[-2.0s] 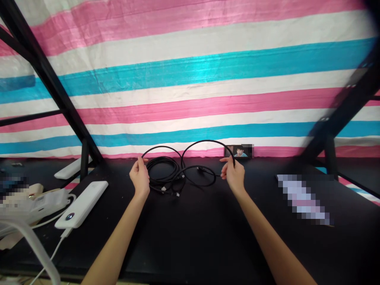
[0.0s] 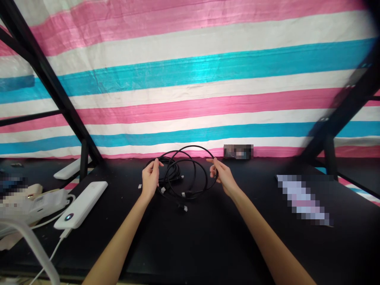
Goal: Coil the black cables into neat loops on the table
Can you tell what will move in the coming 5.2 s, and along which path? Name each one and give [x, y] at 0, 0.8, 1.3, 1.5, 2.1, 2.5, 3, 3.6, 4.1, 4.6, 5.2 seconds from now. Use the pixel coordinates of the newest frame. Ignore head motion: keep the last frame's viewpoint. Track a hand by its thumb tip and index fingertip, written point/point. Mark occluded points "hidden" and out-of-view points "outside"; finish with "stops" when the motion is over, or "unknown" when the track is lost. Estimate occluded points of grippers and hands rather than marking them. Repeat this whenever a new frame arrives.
black cable with silver plugs: [187, 173] [188, 172] [187, 172] [188, 175] [189, 184] [193, 194] [191, 194] [191, 194] [193, 179] [196, 173] [196, 175]
left hand: [158, 160]/[163, 167] [170, 168]/[168, 167] [171, 167]/[167, 161] [173, 166]/[174, 166] [175, 167]/[174, 168] [183, 174]/[183, 171] unknown
right hand: [213, 158]/[206, 160] [203, 164]/[201, 162] [205, 162]/[200, 163] [201, 165]/[200, 161] [200, 169]/[197, 162] [197, 175]/[196, 166] [200, 167]/[195, 168] [196, 170]/[193, 168] [206, 162]/[205, 159] [211, 160]/[212, 164] [208, 165]/[207, 163]

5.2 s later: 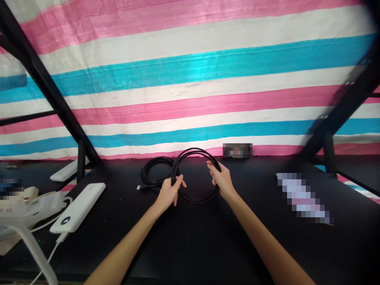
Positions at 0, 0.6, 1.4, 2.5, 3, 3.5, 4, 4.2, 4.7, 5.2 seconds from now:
black cable with silver plugs: [195, 175] [197, 177] [195, 182] [193, 183] stops
left hand: [184, 175]/[185, 187] [186, 179]/[186, 196] [177, 170]/[183, 185] [176, 171]/[178, 169] stops
right hand: [208, 165]/[207, 163] [210, 166]/[207, 165] [205, 172]/[202, 169] stops

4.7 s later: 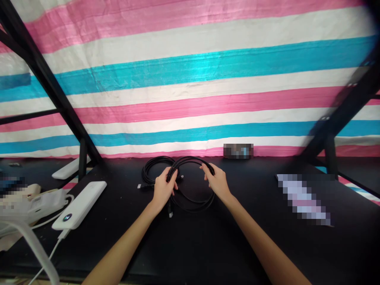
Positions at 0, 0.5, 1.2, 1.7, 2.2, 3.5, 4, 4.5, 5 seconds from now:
black cable with silver plugs: [192, 184] [192, 184] [192, 184] [192, 186] [193, 189] stops
left hand: [178, 172]/[178, 171] [177, 171]/[178, 169] [177, 172]/[178, 172] [178, 172]/[179, 177] [179, 174]/[176, 185] [179, 175]/[179, 173] [179, 176]/[179, 175] [180, 175]/[178, 181] [180, 171]/[180, 165]
right hand: [203, 164]/[201, 169] [203, 164]/[200, 169] [203, 164]/[201, 170] [202, 169]/[201, 164] [203, 168]/[199, 169] [202, 173]/[200, 175] [202, 173]/[200, 175] [198, 173]/[198, 174] [200, 168]/[198, 168]

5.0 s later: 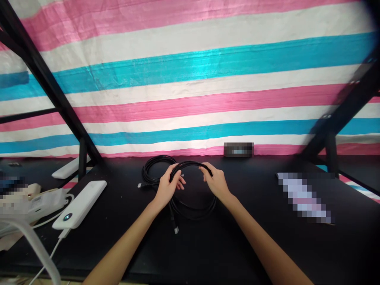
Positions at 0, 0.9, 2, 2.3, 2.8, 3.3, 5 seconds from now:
black cable with silver plugs: [194, 190] [195, 173] [196, 188] [204, 181] [210, 169] [214, 167] [195, 183]
left hand: [181, 170]/[180, 165] [183, 171]/[191, 173] [175, 165]/[183, 176] [172, 165]/[187, 173] [173, 168]/[169, 190] [176, 175]/[174, 191] [183, 170]/[184, 181]
right hand: [201, 167]/[198, 167] [216, 157]/[212, 161] [203, 163]/[210, 173] [214, 155]/[219, 168] [225, 152]/[227, 166] [228, 149]/[228, 165] unknown

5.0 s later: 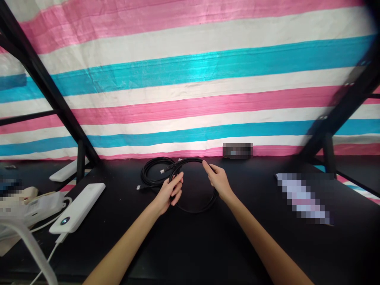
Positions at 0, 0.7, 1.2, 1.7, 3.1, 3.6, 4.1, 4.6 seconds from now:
black cable with silver plugs: [194, 184] [194, 188] [194, 188] [194, 188] [187, 192] [182, 180] [186, 178] [193, 177]
left hand: [182, 172]/[183, 183] [177, 169]/[176, 184] [173, 167]/[176, 183] [174, 168]/[177, 183] [167, 173]/[166, 180] [159, 171]/[158, 177] [170, 168]/[168, 177] [184, 182]/[182, 182]

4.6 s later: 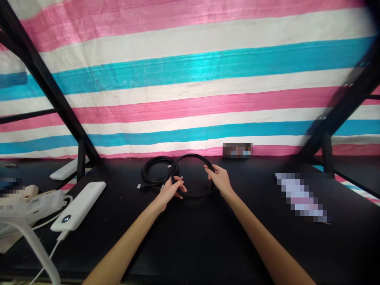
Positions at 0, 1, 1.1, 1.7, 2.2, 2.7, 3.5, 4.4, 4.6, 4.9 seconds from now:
black cable with silver plugs: [194, 176] [197, 180] [197, 180] [197, 180] [199, 184] [197, 186] [196, 171] stops
left hand: [185, 180]/[182, 181] [179, 173]/[179, 183] [177, 175]/[175, 183] [177, 177]/[174, 191] [190, 186]/[181, 196] [199, 212]/[183, 210] [176, 174]/[174, 181] [171, 180]/[169, 177] stops
right hand: [205, 168]/[204, 167] [211, 172]/[212, 168] [210, 173]/[212, 169] [211, 174]/[210, 169] [210, 172]/[209, 166] [195, 183]/[195, 184] [200, 183]/[192, 180] [202, 177]/[200, 176] stops

